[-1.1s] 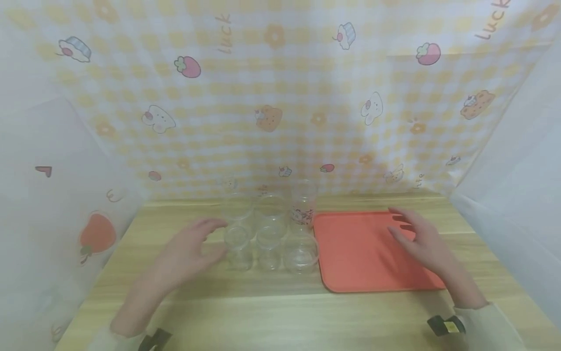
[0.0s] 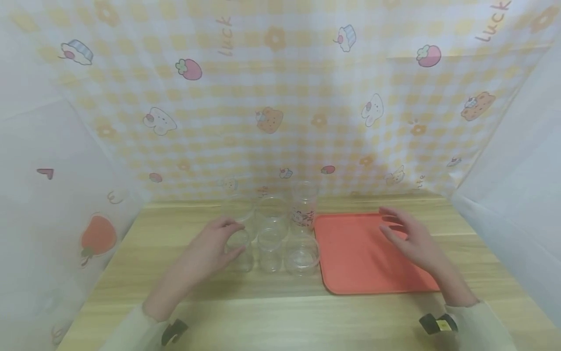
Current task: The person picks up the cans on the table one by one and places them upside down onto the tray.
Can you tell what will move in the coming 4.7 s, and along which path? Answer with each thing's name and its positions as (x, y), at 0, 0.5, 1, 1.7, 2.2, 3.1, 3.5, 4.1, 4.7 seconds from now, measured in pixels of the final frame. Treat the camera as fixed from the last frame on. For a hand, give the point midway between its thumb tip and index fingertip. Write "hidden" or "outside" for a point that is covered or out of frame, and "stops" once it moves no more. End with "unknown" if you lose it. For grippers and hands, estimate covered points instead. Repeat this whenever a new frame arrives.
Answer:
tall clear plastic can: (240, 250) (240, 250) (237, 249) (237, 250) (233, 251) (211, 249) (210, 246) (211, 239) (215, 232)
left hand: (240, 241) (238, 242) (236, 242) (235, 243) (230, 242) (198, 235) (192, 230) (190, 221) (189, 217)

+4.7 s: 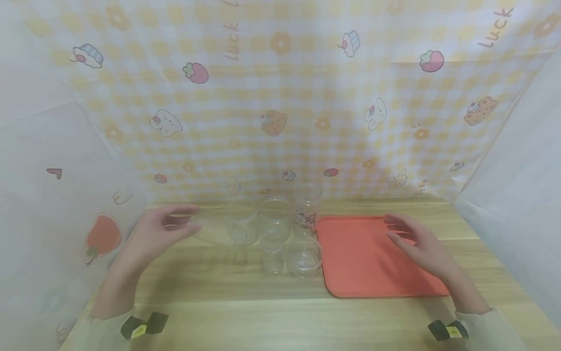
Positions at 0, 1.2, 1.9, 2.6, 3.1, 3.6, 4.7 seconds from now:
tall clear plastic can: (219, 232) (225, 221) (232, 210) (242, 207) (247, 207) (249, 207) (256, 206)
left hand: (194, 217) (194, 209) (202, 205) (211, 203) (216, 203) (219, 204) (227, 201)
right hand: (385, 227) (383, 222) (376, 217) (373, 213) (371, 212) (370, 211) (363, 206)

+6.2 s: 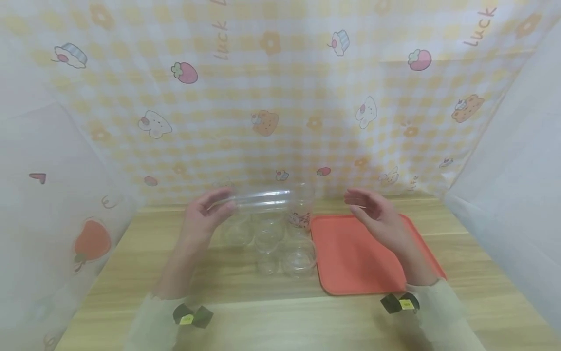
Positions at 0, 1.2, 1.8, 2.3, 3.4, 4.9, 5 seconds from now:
tall clear plastic can: (259, 200) (275, 203) (281, 204) (285, 203) (289, 205) (336, 195) (342, 193)
left hand: (228, 198) (245, 200) (251, 201) (257, 201) (257, 206) (265, 230) (269, 233)
right hand: (347, 201) (330, 198) (321, 200) (311, 204) (310, 205) (356, 194) (362, 193)

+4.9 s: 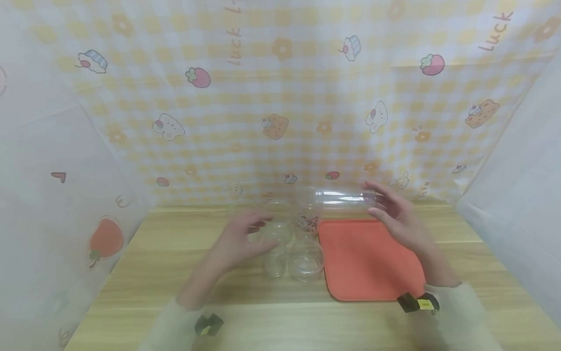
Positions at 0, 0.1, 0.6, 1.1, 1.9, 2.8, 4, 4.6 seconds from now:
tall clear plastic can: (345, 199) (352, 197) (367, 196) (376, 200) (383, 200) (392, 204) (411, 220) (411, 220)
left hand: (273, 232) (278, 235) (281, 246) stops
right hand: (365, 199) (371, 198) (386, 197) (394, 200) (401, 202) (407, 204) (414, 214) (413, 212)

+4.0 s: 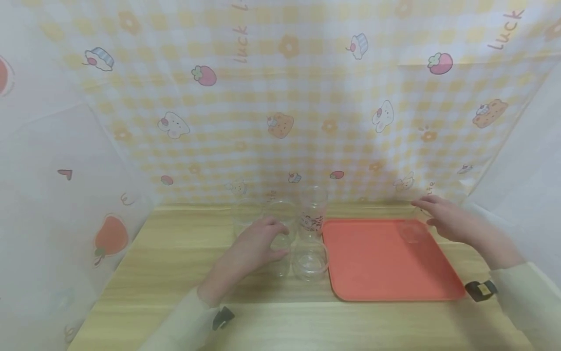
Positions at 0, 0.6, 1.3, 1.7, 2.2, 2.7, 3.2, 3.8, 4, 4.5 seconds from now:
clear plastic can: (280, 255) (280, 255) (280, 255) (279, 256) (277, 253) (275, 251) (272, 248) (267, 241) (265, 237) (263, 231)
left hand: (285, 245) (286, 245) (286, 245) (285, 245) (282, 242) (278, 238) (273, 233) (262, 226) (259, 222) (253, 218)
right hand: (419, 215) (418, 212) (414, 214) (412, 211) (414, 213) (409, 215) (405, 213) (404, 215) (403, 217) (401, 218)

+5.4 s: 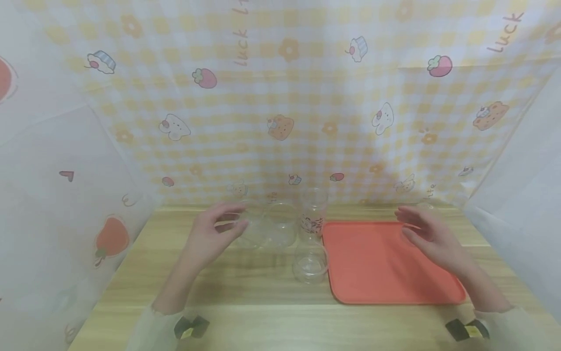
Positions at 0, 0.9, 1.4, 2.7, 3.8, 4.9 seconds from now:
clear plastic can: (263, 231) (265, 229) (268, 222) (283, 218) (287, 217) (292, 216)
left hand: (241, 218) (241, 215) (243, 211) (256, 208) (259, 209) (265, 208)
right hand: (400, 222) (396, 218) (394, 216) (382, 211) (382, 211) (372, 213)

